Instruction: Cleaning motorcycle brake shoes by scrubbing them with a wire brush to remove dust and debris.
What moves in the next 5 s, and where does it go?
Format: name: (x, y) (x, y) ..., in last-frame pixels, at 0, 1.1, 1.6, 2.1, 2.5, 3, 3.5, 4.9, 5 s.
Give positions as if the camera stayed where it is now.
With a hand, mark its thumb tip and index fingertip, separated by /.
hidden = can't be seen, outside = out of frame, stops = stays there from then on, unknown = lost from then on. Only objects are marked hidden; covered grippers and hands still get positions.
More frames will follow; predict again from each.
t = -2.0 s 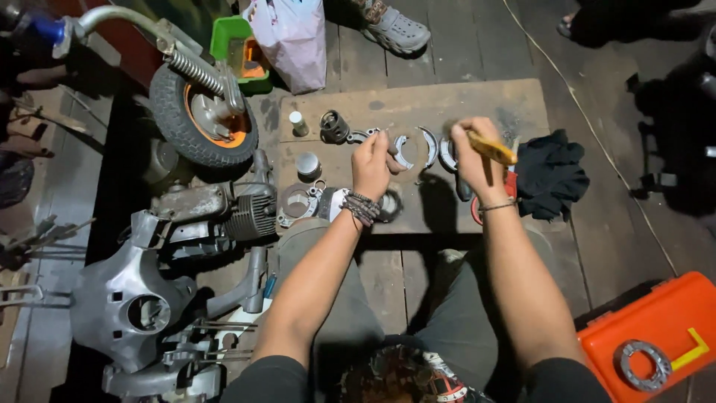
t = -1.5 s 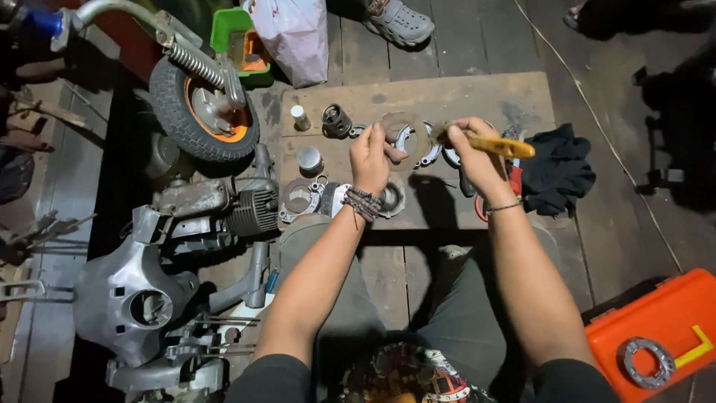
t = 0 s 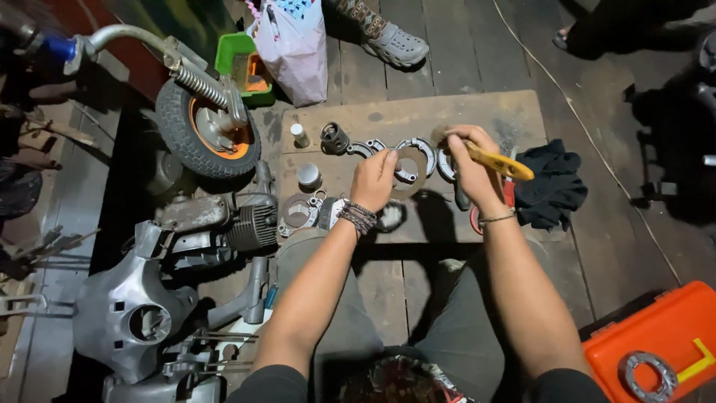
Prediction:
yellow-handled wire brush: (486, 157) (485, 158) (493, 162) (478, 163) (478, 154) (493, 152) (470, 162) (490, 151) (504, 150)
flat brown friction ring: (402, 172) (396, 157) (396, 150) (409, 173) (407, 174) (405, 166) (396, 158) (408, 160) (398, 156)
left hand: (391, 150)/(392, 173) (374, 140)/(384, 163) (373, 135)/(383, 159) (404, 149)/(403, 171) (401, 151)/(401, 174) (387, 144)/(395, 168) (378, 142)/(388, 162) (400, 146)/(394, 146) (382, 141)/(392, 157)
right hand: (452, 139)/(445, 136) (451, 140)/(442, 139) (448, 140)/(439, 143) (432, 152)/(425, 154) (437, 145)/(431, 141) (457, 135)/(449, 131) (430, 155)/(426, 154) (450, 140)/(446, 137) (470, 134)/(465, 132)

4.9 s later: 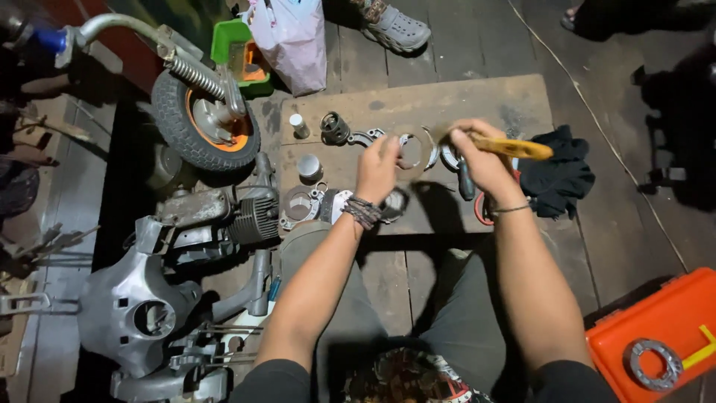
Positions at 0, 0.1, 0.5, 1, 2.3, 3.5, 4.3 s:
yellow-handled wire brush: (496, 144) (509, 143) (510, 145) (484, 156) (437, 183) (481, 157) (430, 187)
flat brown friction ring: (411, 153) (401, 149) (399, 145) (388, 138) (378, 135) (410, 147) (377, 128)
left hand: (403, 139)/(396, 139) (385, 134)/(395, 150) (384, 133)/(394, 143) (372, 131)/(385, 145) (360, 131)/(378, 132) (389, 132)/(396, 150) (358, 127)/(367, 131)
right hand: (455, 133)/(450, 130) (475, 127)/(470, 124) (473, 126)/(466, 127) (439, 146)/(433, 145) (397, 176)/(396, 180) (448, 136)/(448, 140) (396, 179)/(399, 182)

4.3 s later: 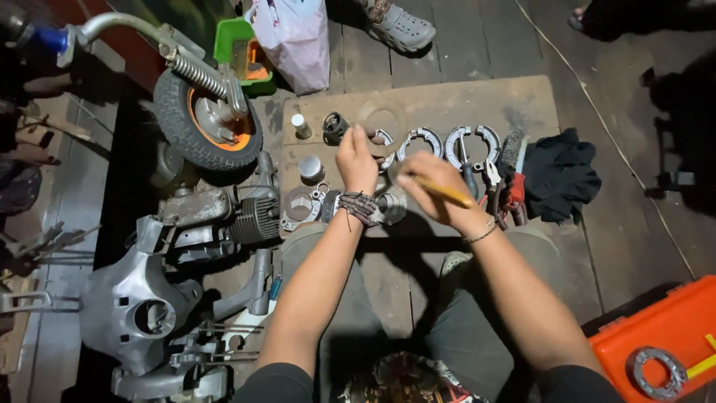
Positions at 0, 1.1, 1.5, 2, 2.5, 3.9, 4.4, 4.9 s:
yellow-handled wire brush: (433, 187) (465, 168) (470, 162) (495, 148) (504, 141) (461, 176) (456, 161) (472, 155)
flat brown friction ring: (379, 128) (420, 163) (418, 170) (400, 147) (431, 135) (413, 166) (407, 171) (408, 171)
left hand: (361, 127)/(370, 130) (404, 149)/(413, 147) (402, 147)/(413, 159) (380, 134)/(393, 143) (434, 166)/(429, 141) (390, 138)/(403, 166) (389, 139)/(402, 166) (390, 139)/(398, 169)
right hand: (399, 179)/(401, 182) (424, 148)/(420, 152) (435, 143)/(430, 142) (459, 138)/(457, 141) (458, 135)/(453, 136) (424, 162)/(415, 159) (429, 144)/(421, 141) (448, 136)/(443, 129)

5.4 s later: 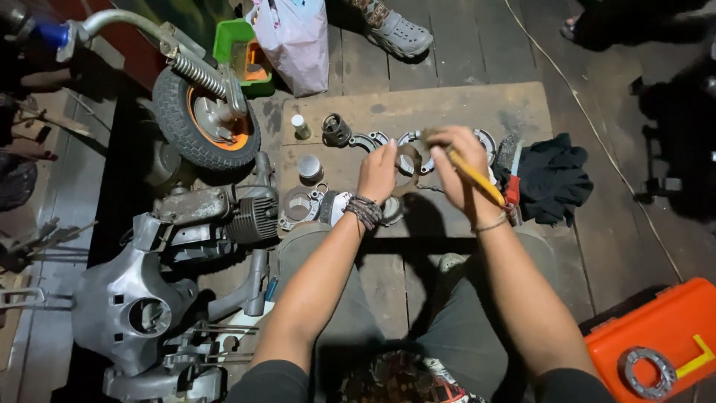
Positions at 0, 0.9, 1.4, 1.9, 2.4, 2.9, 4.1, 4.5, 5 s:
yellow-handled wire brush: (464, 167) (449, 170) (458, 161) (472, 160) (441, 178) (451, 160) (472, 159) (467, 170) (457, 159)
left hand: (391, 141)/(400, 163) (385, 141)/(394, 156) (385, 139)/(394, 161) (385, 135)/(401, 177) (383, 134)/(404, 159) (371, 131)/(392, 164) (391, 138)/(400, 156) (391, 142)/(399, 166) (386, 139)/(395, 161)
right hand: (434, 148)/(426, 140) (414, 156)/(409, 151) (429, 142)/(424, 137) (437, 141)/(430, 138) (401, 169)/(394, 168) (429, 142)/(424, 136) (439, 157)/(435, 159) (434, 158)/(425, 159) (426, 150)/(420, 150)

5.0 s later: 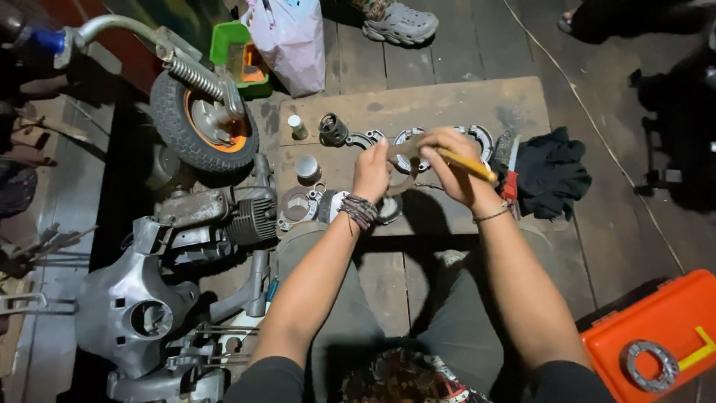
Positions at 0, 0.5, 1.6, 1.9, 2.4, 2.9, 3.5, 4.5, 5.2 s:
yellow-handled wire brush: (453, 158) (475, 149) (463, 160) (460, 156) (455, 175) (452, 162) (481, 163) (435, 177) (446, 164)
flat brown friction ring: (398, 168) (397, 165) (396, 173) (401, 177) (393, 169) (400, 175) (401, 165) (406, 185) (400, 182)
left hand: (383, 139)/(393, 161) (373, 135)/(390, 155) (380, 143)/(388, 162) (384, 142)/(393, 169) (379, 141)/(385, 143) (388, 146)/(396, 149) (382, 141)/(390, 143) (397, 152)/(399, 159) (387, 150)/(397, 164)
right hand: (423, 149)/(417, 149) (446, 132)/(438, 128) (432, 143)/(428, 144) (433, 137)/(429, 136) (420, 155)/(412, 159) (421, 144)/(415, 147) (442, 147)/(434, 141) (416, 171)/(413, 168) (417, 147)/(411, 148)

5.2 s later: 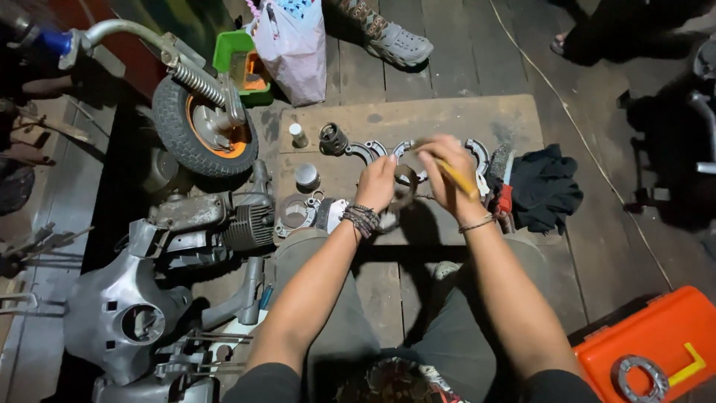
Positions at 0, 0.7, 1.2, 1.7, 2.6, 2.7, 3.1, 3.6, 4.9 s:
yellow-handled wire brush: (447, 170) (449, 170) (469, 164) (472, 172) (450, 172) (450, 181) (455, 177) (461, 173) (443, 178)
flat brown friction ring: (401, 187) (402, 184) (394, 182) (392, 175) (408, 186) (407, 182) (402, 176) (402, 169) (406, 189)
left hand: (389, 156)/(398, 170) (389, 148)/(399, 161) (375, 144)/(389, 169) (376, 144)/(383, 149) (398, 158)/(406, 167) (393, 153)/(401, 165) (384, 151)/(394, 159) (384, 143)/(395, 159) (404, 161)/(406, 166)
right hand: (419, 153)/(414, 154) (415, 157)/(409, 160) (442, 145)/(437, 144) (436, 154)/(428, 158) (429, 158)/(427, 158) (419, 163)/(415, 166) (423, 160)/(418, 165) (427, 162)/(423, 163) (425, 176)/(427, 174)

